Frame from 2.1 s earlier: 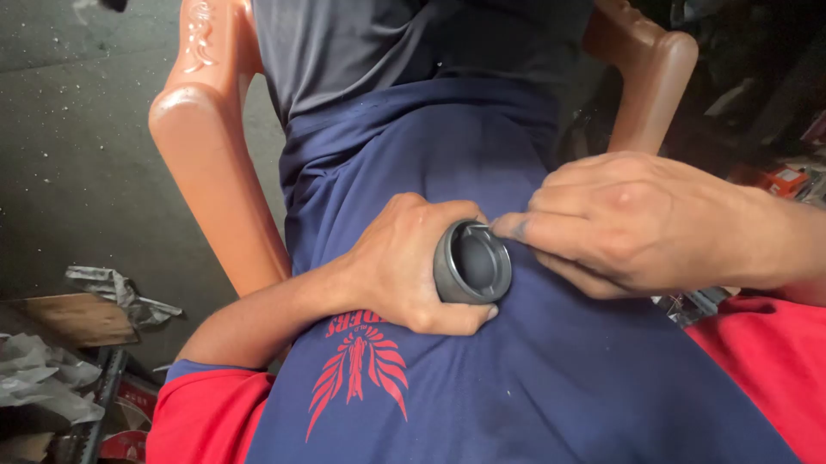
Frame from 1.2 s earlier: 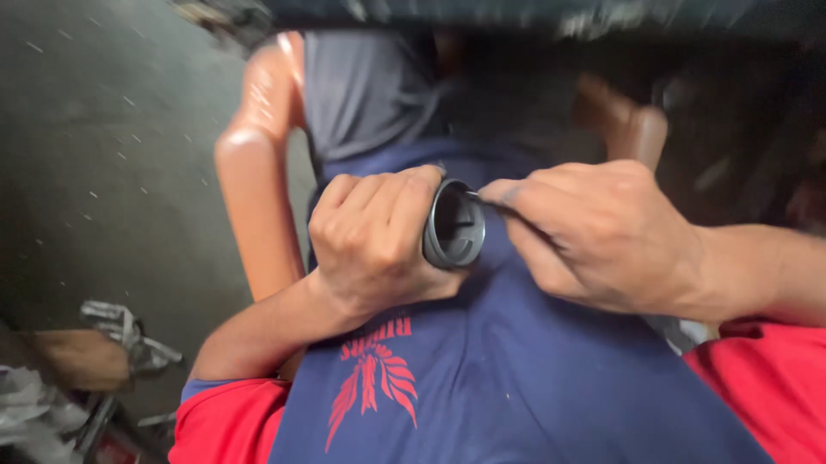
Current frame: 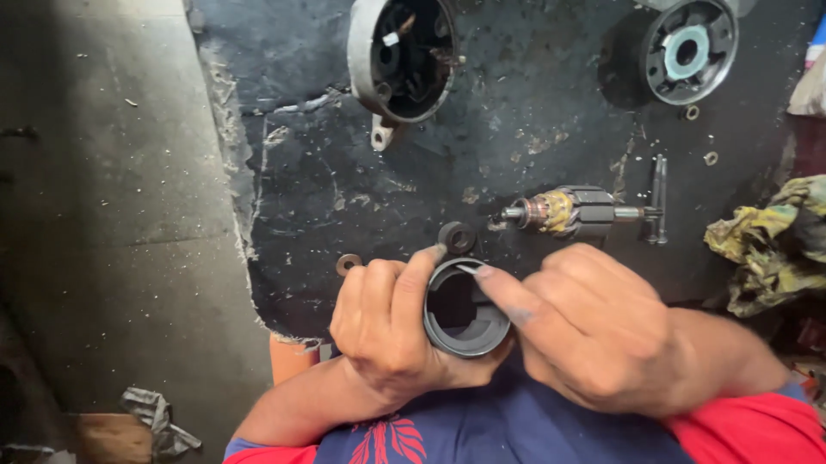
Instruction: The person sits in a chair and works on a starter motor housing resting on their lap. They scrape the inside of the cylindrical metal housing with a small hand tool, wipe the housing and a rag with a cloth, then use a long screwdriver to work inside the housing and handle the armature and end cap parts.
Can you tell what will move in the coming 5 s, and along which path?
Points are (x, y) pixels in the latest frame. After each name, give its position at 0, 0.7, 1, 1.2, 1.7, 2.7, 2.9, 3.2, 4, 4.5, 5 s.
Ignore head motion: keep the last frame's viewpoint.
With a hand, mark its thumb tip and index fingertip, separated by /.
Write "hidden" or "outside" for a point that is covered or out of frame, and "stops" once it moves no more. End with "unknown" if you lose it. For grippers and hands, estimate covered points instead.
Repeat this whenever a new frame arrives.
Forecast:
cylindrical metal motor housing: (466, 307) (471, 318) (475, 324) (485, 334) (483, 340) (492, 355) (497, 370) (533, 351) (587, 72) (791, 292) (640, 340)
small green-handled wrench: (471, 271) (457, 286) (508, 307) (513, 309) (506, 315) (645, 336) (646, 346) (654, 293) outside hidden hidden
left hand: (498, 301)/(432, 246) (503, 318)/(440, 257) (494, 309)/(447, 253) (491, 320)/(458, 261) (481, 320)/(453, 267) (509, 343)/(464, 307) (518, 354)/(466, 325) (577, 431)/(433, 232) (407, 312)/(249, 391) (604, 400)/(583, 403) (592, 352)/(672, 314)
right hand: (522, 308)/(492, 268) (526, 309)/(479, 278) (558, 338)/(531, 308) (544, 340)/(530, 313) (535, 337)/(522, 317) (628, 318)/(653, 315) (651, 360)/(673, 338) (573, 367)/(625, 299) (572, 122)/outside outside/(748, 227) (651, 404)/(676, 277)

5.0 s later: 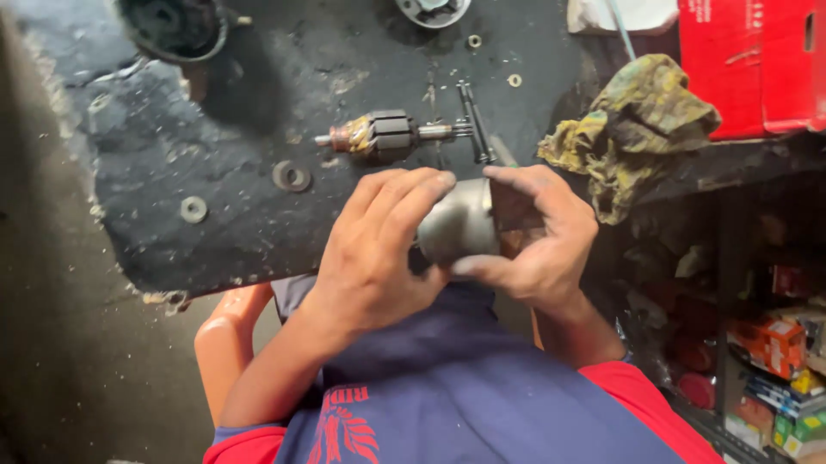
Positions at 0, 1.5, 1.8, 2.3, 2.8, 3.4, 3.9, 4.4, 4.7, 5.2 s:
cylindrical metal motor housing: (460, 222) (408, 226) (410, 225) (411, 230) (420, 236) (415, 241) (416, 241) (414, 240) (413, 237) (424, 234)
small green-handled wrench: hidden (415, 204) (532, 240) (417, 212) (417, 219) (407, 233) (457, 236) (441, 270) (440, 274) (444, 280)
left hand: (447, 255)/(442, 175) (426, 242)/(356, 188) (411, 254)/(363, 175) (430, 255)/(358, 180) (406, 272)/(378, 174) (403, 277)/(389, 172) (417, 269)/(378, 193) (413, 258)/(389, 217) (413, 258)/(380, 219) (406, 262)/(403, 257)
right hand: (471, 266)/(487, 173) (437, 214)/(418, 188) (535, 236)/(537, 233) (447, 230)/(427, 208) (454, 230)/(426, 207) (447, 242)/(419, 218) (490, 240)/(473, 226) (459, 272)/(447, 255) (455, 284)/(451, 265) (466, 287)/(459, 272)

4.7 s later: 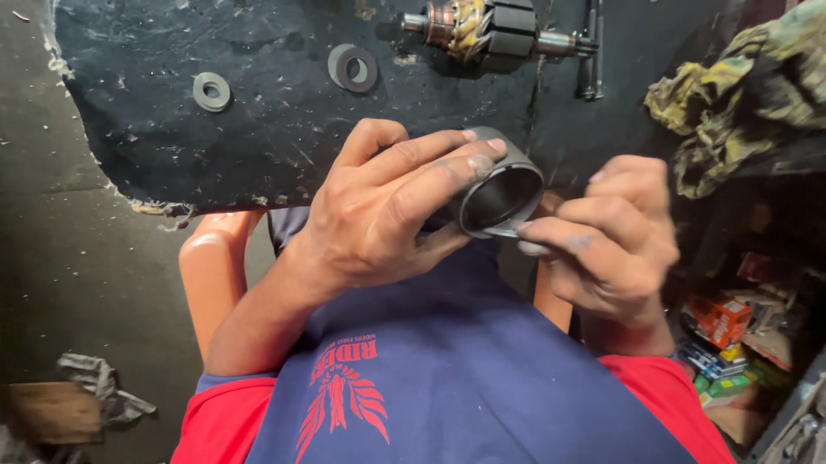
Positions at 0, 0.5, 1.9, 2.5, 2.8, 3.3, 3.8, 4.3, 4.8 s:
cylindrical metal motor housing: (498, 186) (505, 183) (520, 199) (522, 196) (515, 202) (510, 201) (519, 198) (474, 180) (504, 242)
small green-handled wrench: (506, 232) (511, 241) (486, 264) (503, 252) (502, 268) (499, 253) (527, 252) (650, 249) (599, 239)
left hand: (479, 209)/(473, 158) (471, 212)/(475, 208) (475, 242)/(483, 261) (469, 231)/(499, 268) (462, 238)/(486, 270) (462, 233)/(483, 270) (485, 227)/(495, 255) (471, 215)/(444, 178) (485, 286)/(418, 179)
right hand: (518, 245)/(526, 225) (534, 252)/(538, 236) (500, 274)/(511, 273) (525, 297)/(532, 277) (522, 296)/(524, 280) (515, 286)/(509, 263) (547, 299)/(558, 271) (670, 276)/(715, 244) (628, 209)/(647, 194)

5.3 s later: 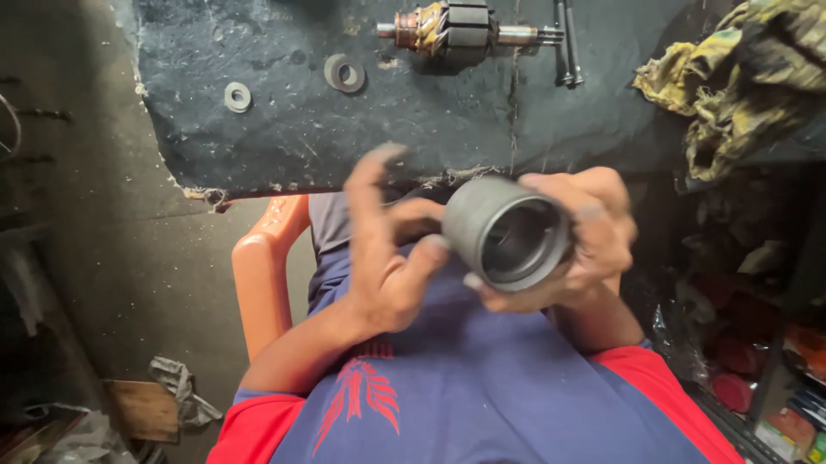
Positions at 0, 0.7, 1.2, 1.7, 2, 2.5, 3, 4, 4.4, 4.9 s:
cylindrical metal motor housing: (507, 235) (467, 185) (427, 202) (482, 252) (468, 293) (503, 254) (549, 164) hidden hidden hidden
dirty yellow rag: (736, 84) (736, 84) (736, 84) (584, 189) (495, 251) (517, 223) (555, 197) hidden hidden hidden
left hand: (428, 260)/(394, 162) (473, 248)/(397, 128) (447, 265)/(407, 119) (488, 308)/(491, 128) (462, 327)/(519, 147) (502, 235)/(621, 302) (544, 163)/(650, 253) unknown
right hand: (459, 276)/(528, 181) (433, 219)/(493, 140) (756, 53)/outside unknown

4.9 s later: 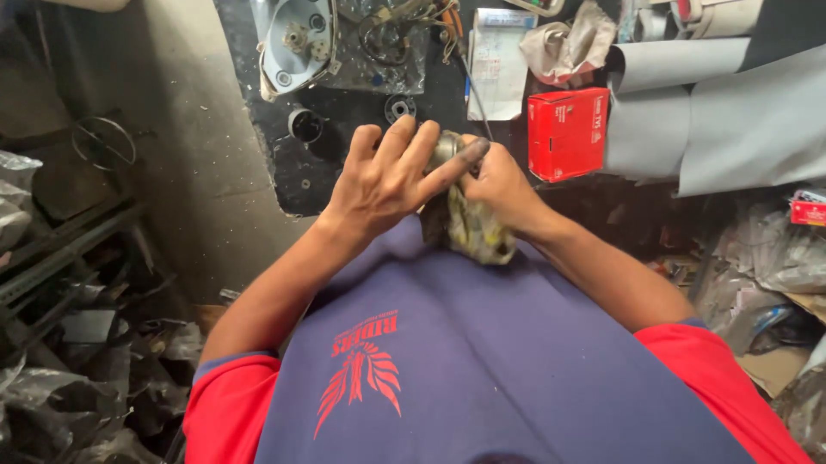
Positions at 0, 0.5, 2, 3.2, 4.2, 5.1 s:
cylindrical metal motor housing: (445, 155) (432, 181) (445, 137) (442, 161) (413, 132) (466, 248)
dirty yellow rag: (475, 222) (624, 136) (556, 148) (471, 98) (537, 217) (524, 203)
left hand: (433, 160)/(475, 131) (463, 218)/(377, 76) (449, 152)/(438, 91) (439, 111)/(464, 90) (404, 133)/(399, 117) (455, 189)/(478, 193)
right hand: (452, 167)/(454, 168) (562, 161)/(541, 129) (580, 118)/(541, 106) (483, 167)/(465, 152) (532, 186)/(506, 186) (507, 295)/(513, 251)

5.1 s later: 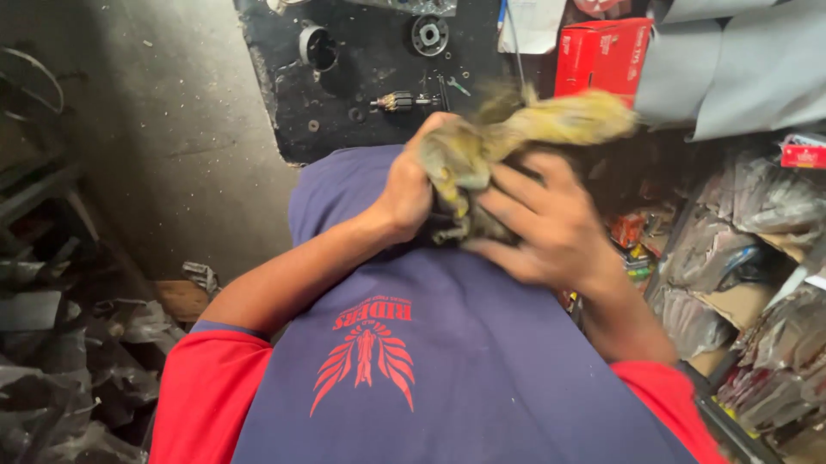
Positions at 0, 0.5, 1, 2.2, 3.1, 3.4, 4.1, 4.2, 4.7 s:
cylindrical metal motor housing: (441, 193) (417, 120) (487, 44) (373, 27) (300, 68) stops
dirty yellow rag: (497, 152) (449, 139) (516, 87) (610, 26) stops
end cap with brushes and mounting lugs: (318, 48) (318, 48) (318, 48) (318, 48) (256, 80) (278, 131) (287, 154) (288, 154) (267, 98)
left hand: (433, 126)/(456, 131) (413, 103)/(389, 68) (458, 26)/(447, 41) (336, 106)/(287, 94) (291, 107)/(267, 62) (283, 167)/(285, 99) (280, 191)/(279, 100) (281, 191)/(282, 98) (239, 108)/(281, 93)
right hand: (487, 237)/(498, 188) (472, 157)/(461, 135) (616, 77)/(593, 64) (387, 51)/outside (349, 129)/(354, 93) (332, 108)/(316, 108) (339, 174)/(324, 127) (342, 185)/(323, 128) (299, 166)/(299, 115)

